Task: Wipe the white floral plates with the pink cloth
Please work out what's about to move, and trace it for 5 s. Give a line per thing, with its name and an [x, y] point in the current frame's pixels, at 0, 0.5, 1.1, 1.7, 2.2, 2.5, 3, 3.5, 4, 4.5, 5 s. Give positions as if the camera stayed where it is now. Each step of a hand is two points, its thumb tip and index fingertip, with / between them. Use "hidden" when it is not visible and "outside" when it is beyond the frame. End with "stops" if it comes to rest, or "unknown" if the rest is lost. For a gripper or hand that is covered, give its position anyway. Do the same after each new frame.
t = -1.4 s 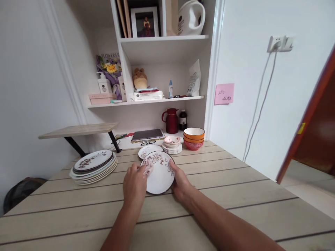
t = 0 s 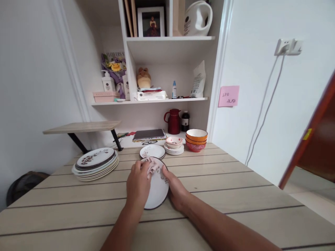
white floral plate with dark rim: [152, 183] [161, 170] [159, 173] [158, 174] [163, 168] [159, 172] [159, 173] [156, 177] [160, 172] [156, 179] [157, 177]
pink cloth: [153, 167] [159, 175] [148, 168] [151, 167] [170, 180] [166, 179] [163, 180] [160, 175] [160, 177] [146, 171] [157, 173]
left hand: [146, 174]/[150, 165] [154, 180]/[158, 172] [146, 173]/[147, 167] [148, 174]/[149, 168] [163, 187]/[169, 179] [163, 185]/[165, 180] [163, 184]/[164, 181] [160, 177]/[160, 173] [159, 181]/[159, 176] [150, 171]/[148, 172] [158, 178]/[156, 174]
right hand: [162, 165]/[152, 170] [174, 160]/[164, 161] [170, 162]/[163, 164] [168, 162]/[160, 166] [175, 159]/[166, 160] [170, 160]/[161, 164] [165, 165]/[162, 166] [167, 161]/[159, 168] [169, 162]/[163, 164] [163, 165]/[159, 171] [166, 163]/[161, 167]

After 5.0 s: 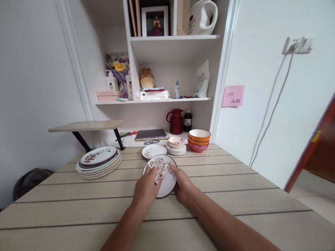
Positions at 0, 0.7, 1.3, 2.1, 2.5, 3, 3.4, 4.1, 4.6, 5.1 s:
white floral plate with dark rim: [160, 176] [160, 176] [159, 176] [172, 161] [169, 163] [161, 171] [157, 180] [166, 168] [164, 171] [161, 173]
pink cloth: [160, 173] [161, 175] [145, 167] [149, 173] [140, 159] [174, 181] [147, 165] [165, 174] [168, 181] [151, 167]
left hand: [160, 178]/[159, 173] [158, 181]/[161, 173] [143, 171]/[143, 169] [146, 178]/[148, 171] [137, 166]/[138, 158] [166, 184]/[173, 180] [141, 170]/[144, 165] [162, 177]/[166, 175] [165, 181]/[168, 174] [149, 167]/[148, 164]
right hand: [168, 163]/[163, 167] [170, 161]/[163, 167] [170, 162]/[161, 167] [184, 155]/[178, 154] [182, 154]/[174, 154] [172, 159]/[163, 165] [167, 163]/[159, 169] [177, 157]/[168, 159] [174, 159]/[165, 162] [173, 160]/[164, 164]

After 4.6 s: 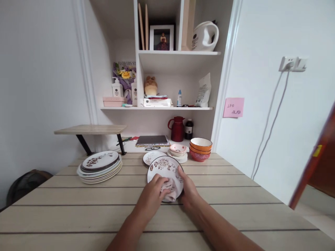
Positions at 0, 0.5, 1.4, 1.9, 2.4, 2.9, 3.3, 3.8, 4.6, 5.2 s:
white floral plate with dark rim: [165, 178] [163, 181] [162, 182] [163, 183] [155, 192] [170, 171] [169, 174] [157, 192] [160, 187] [164, 180]
pink cloth: [170, 190] [153, 174] [171, 187] [152, 174] [163, 176] [165, 181] [170, 187] [152, 173] [153, 173] [171, 183]
left hand: [167, 189]/[170, 182] [151, 174]/[150, 170] [169, 193]/[173, 182] [148, 177]/[149, 170] [162, 182]/[166, 173] [158, 186]/[165, 181] [165, 190]/[172, 186] [150, 176]/[152, 169] [151, 177]/[151, 169] [168, 188]/[171, 180]
right hand: [176, 167]/[167, 169] [175, 168]/[166, 172] [174, 168]/[164, 173] [175, 168]/[165, 174] [168, 172]/[158, 176] [183, 161]/[173, 161] [182, 162]/[171, 163] [168, 172]/[158, 178] [172, 171]/[161, 175] [177, 167]/[167, 169]

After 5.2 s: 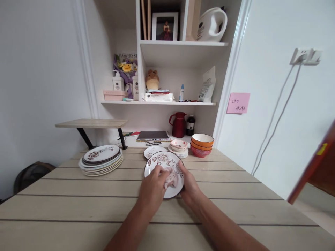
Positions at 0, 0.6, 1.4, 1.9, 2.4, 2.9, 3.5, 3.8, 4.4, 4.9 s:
white floral plate with dark rim: [164, 174] [168, 171] [164, 176] [162, 175] [168, 170] [157, 185] [161, 177] [159, 184] [164, 174] [162, 182]
pink cloth: [171, 177] [169, 179] [155, 170] [170, 174] [171, 180] [153, 166] [172, 178] [154, 167] [168, 177] [153, 170]
left hand: [168, 182]/[171, 174] [165, 182]/[167, 174] [151, 174]/[151, 167] [166, 179]/[167, 170] [167, 183]/[169, 175] [153, 168]/[150, 163] [170, 181]/[169, 174] [153, 170]/[150, 165] [167, 181]/[166, 171] [153, 171]/[149, 168]
right hand: [177, 162]/[167, 164] [180, 160]/[171, 161] [177, 162]/[168, 166] [176, 162]/[165, 167] [181, 160]/[171, 161] [168, 166]/[158, 171] [175, 164]/[164, 168] [170, 166]/[159, 171] [178, 162]/[169, 163] [173, 166]/[163, 170]

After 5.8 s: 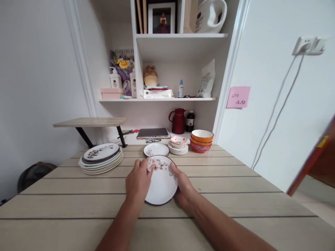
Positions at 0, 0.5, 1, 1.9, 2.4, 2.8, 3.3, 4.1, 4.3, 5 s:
pink cloth: [152, 165] [172, 175] [151, 166] [156, 167] [155, 170] [159, 169] [148, 167] [145, 167] [149, 168] [154, 171]
left hand: [152, 166]/[148, 165] [171, 178]/[169, 172] [151, 167]/[147, 167] [157, 168]/[154, 167] [157, 170]/[153, 171] [160, 170]/[157, 169] [150, 167]/[146, 170] [149, 166]/[145, 170] [151, 168]/[148, 171] [156, 170]/[152, 174]

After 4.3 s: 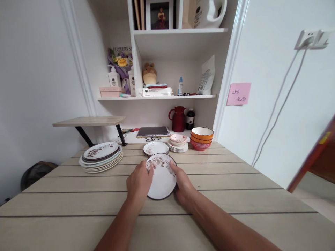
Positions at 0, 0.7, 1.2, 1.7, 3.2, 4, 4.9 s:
white floral plate with dark rim: [160, 176] [159, 177] [157, 177] [161, 172] [157, 180] [165, 167] [160, 174]
pink cloth: [149, 166] [154, 169] [165, 172] [165, 176] [153, 162] [170, 173] [164, 168]
left hand: [151, 166]/[147, 169] [155, 168]/[152, 172] [163, 171]/[161, 174] [167, 175]/[164, 179] [152, 165]/[152, 162] [167, 174]/[171, 171] [162, 169]/[163, 165]
right hand: [169, 162]/[161, 166] [169, 162]/[161, 167] [168, 162]/[160, 168] [173, 161]/[165, 165] [166, 163]/[158, 166] [177, 157]/[168, 159] [171, 162]/[164, 164]

